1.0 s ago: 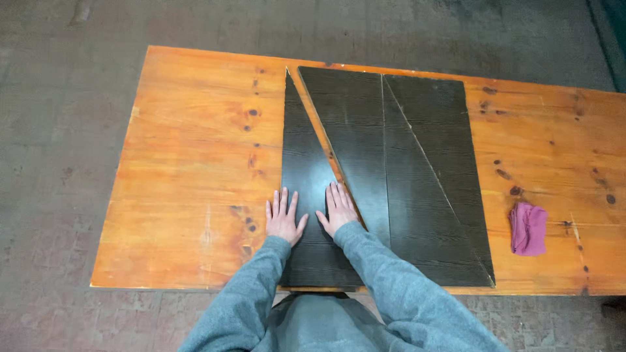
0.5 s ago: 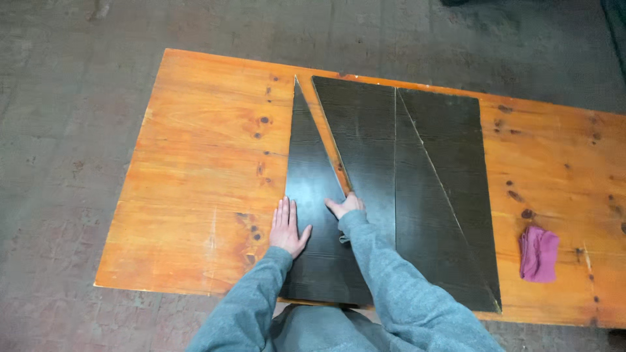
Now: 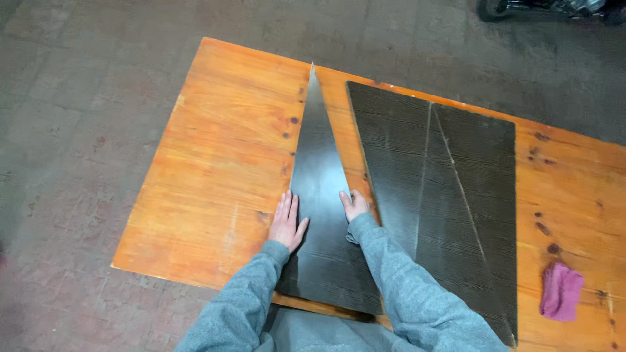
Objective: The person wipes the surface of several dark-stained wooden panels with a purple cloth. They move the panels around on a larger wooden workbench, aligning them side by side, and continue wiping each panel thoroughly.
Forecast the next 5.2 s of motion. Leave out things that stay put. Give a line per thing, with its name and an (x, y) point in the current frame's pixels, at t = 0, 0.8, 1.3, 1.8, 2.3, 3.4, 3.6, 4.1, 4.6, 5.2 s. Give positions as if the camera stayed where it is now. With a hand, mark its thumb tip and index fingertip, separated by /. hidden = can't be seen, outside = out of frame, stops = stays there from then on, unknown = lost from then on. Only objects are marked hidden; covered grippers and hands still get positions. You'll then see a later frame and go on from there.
dark triangular wooden panel: (322, 219) (227, 191) (214, 187) (213, 184) (198, 183) stops
dark triangular wooden panel: (394, 161) (394, 161) (394, 161) (394, 161) (394, 161) (398, 153) (396, 151) (384, 141) (325, 127) (265, 119)
left hand: (308, 219)/(297, 195) (194, 186)/(185, 160) (193, 178)/(185, 155) (193, 178)/(184, 155) (214, 169)/(201, 145) (383, 224)/(382, 202) (377, 223)/(380, 202) (373, 217)/(372, 195) (309, 200)/(309, 178) (248, 183)/(251, 165)
right hand: (340, 191)/(345, 196) (244, 165)/(250, 170) (223, 162)/(240, 169) (221, 167)/(239, 165) (253, 187)/(271, 169) (380, 229)/(414, 209) (377, 228)/(417, 210) (370, 218)/(396, 202) (303, 207)/(330, 191) (244, 191)/(270, 179)

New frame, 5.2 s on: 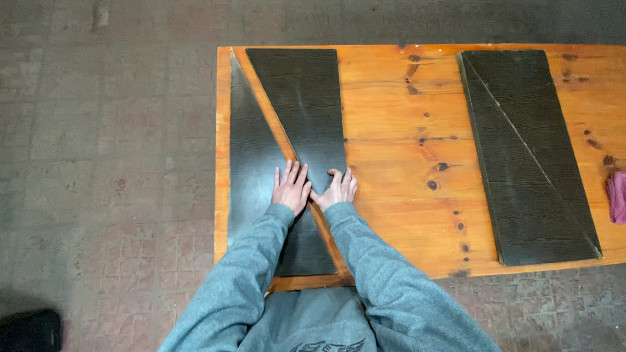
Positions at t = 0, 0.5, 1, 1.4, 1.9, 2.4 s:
dark triangular wooden panel: (309, 115) (301, 114) (296, 117) (293, 118) stops
left hand: (311, 183)/(307, 164) (301, 185)/(295, 165) (301, 187)/(292, 166) (302, 192)/(291, 169) stops
right hand: (309, 192)/(330, 172) (311, 188)/(322, 171) stops

